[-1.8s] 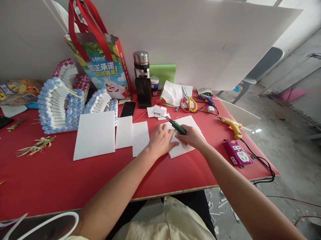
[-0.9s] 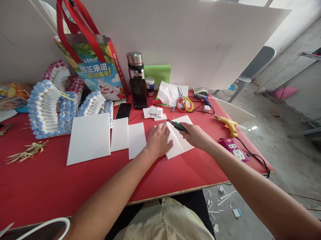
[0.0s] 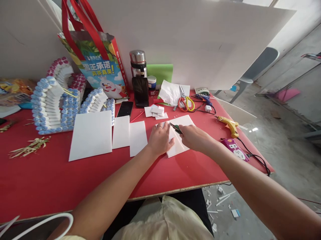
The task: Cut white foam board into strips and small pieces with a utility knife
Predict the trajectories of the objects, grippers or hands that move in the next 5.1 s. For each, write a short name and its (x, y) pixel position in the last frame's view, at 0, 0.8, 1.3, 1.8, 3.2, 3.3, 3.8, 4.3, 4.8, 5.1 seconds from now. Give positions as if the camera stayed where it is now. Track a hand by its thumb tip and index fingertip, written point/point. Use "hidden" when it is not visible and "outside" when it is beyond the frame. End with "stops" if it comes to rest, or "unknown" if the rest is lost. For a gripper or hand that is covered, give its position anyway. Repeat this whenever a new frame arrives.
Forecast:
green utility knife: (177, 128) (201, 169) (192, 123) hidden (192, 124) stops
square white foam board: (186, 123) (186, 123) (186, 135) hidden (187, 135) stops
white foam board strip: (173, 143) (172, 141) (172, 141) (168, 137) (176, 136) stops
left hand: (174, 137)/(170, 125) (173, 137)/(170, 124) (178, 139)/(169, 124) (186, 153)/(172, 130) (197, 151)/(183, 131) (197, 152)/(183, 131) (196, 153)/(178, 130) (195, 154)/(178, 129) unknown
right hand: (183, 136)/(181, 135) (216, 187)/(202, 165) (195, 132)/(195, 130) unknown

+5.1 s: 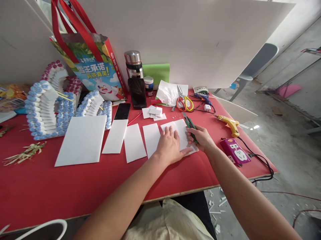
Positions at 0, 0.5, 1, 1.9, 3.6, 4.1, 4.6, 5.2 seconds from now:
left hand: (191, 149)/(176, 130) (174, 148)/(175, 134) (172, 149)/(174, 134) (184, 141)/(177, 130) (184, 140)/(176, 129) (189, 146)/(177, 130) (189, 147)/(178, 130) (172, 138)/(174, 133)
right hand: (186, 129)/(191, 130) (184, 129)/(190, 131) (184, 129)/(190, 130) (185, 129)/(190, 130) (188, 133)/(190, 130) (188, 135)/(193, 134) (188, 134)/(192, 133) (186, 136)/(190, 134)

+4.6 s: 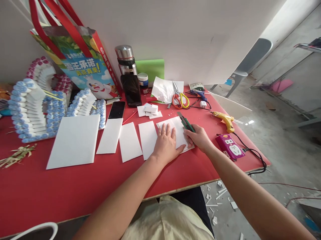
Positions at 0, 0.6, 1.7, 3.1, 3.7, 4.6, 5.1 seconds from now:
green utility knife: (187, 124) (185, 122) (197, 120) (179, 121) (178, 119) stops
white foam board strip: (170, 137) (173, 137) (154, 114) (173, 136) (172, 135) stops
left hand: (185, 145)/(174, 128) (167, 136)/(170, 130) (142, 132)/(145, 119) (175, 152)/(166, 130) (172, 155)/(163, 130) stops
right hand: (183, 131)/(187, 130) (182, 134)/(186, 131) (190, 129)/(193, 131) (181, 131)/(184, 131) (177, 129)/(180, 128) stops

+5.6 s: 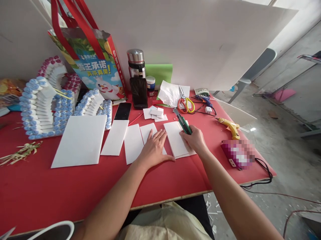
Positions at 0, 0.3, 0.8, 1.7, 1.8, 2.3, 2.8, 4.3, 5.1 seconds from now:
left hand: (177, 158)/(169, 133) (177, 158)/(169, 134) (177, 157)/(169, 134) (176, 153)/(173, 145) (173, 147)/(170, 143) (180, 139)/(178, 129) (179, 139)/(177, 129) (179, 140)/(178, 130) (170, 141)/(168, 135)

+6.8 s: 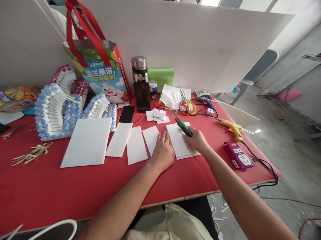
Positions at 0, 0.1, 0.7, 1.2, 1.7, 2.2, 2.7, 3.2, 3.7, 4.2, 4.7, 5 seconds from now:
green utility knife: (183, 127) (184, 127) (183, 126) (183, 126) (183, 126) (195, 125) (190, 128) (200, 123) (200, 126) stops
left hand: (172, 149)/(170, 137) (172, 147)/(171, 136) (173, 149)/(172, 136) (169, 147)/(172, 137) (182, 141)/(180, 131) (180, 141)/(180, 130) (180, 141)/(181, 131) (182, 137)/(181, 132) stops
right hand: (185, 136)/(182, 131) (185, 136)/(182, 130) (185, 136)/(182, 130) (185, 136)/(182, 131) (185, 136)/(182, 130) (192, 134)/(191, 133) (193, 136)/(188, 123) (199, 133)/(199, 123) (196, 135)/(200, 137) stops

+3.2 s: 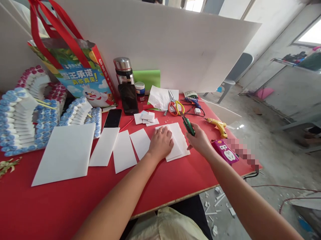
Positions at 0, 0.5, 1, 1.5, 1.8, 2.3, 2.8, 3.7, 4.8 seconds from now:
green utility knife: (188, 124) (188, 127) (189, 127) (189, 129) (189, 128) (189, 130) (189, 129) (191, 129) (186, 124)
square white foam board: (182, 139) (182, 139) (182, 139) (182, 139) (182, 139) (182, 139) (182, 139) (182, 139) (169, 123)
white foam board strip: (171, 142) (172, 142) (172, 142) (171, 142) (171, 142) (171, 142) (171, 142) (124, 149) (124, 146)
left hand: (172, 139)/(171, 134) (172, 139)/(171, 133) (172, 139)/(171, 132) (172, 139)/(170, 133) (172, 139)/(170, 133) (175, 141)/(173, 132) (181, 146)/(169, 136) (151, 153)/(151, 144) (150, 134)/(151, 125)
right hand: (187, 134)/(187, 124) (185, 136)/(189, 138) (186, 135)/(191, 137) (186, 135)/(190, 136) (186, 136)/(190, 136) (185, 136)/(190, 137) (186, 136)/(188, 137) (187, 136)/(190, 136) (176, 133)/(182, 135)

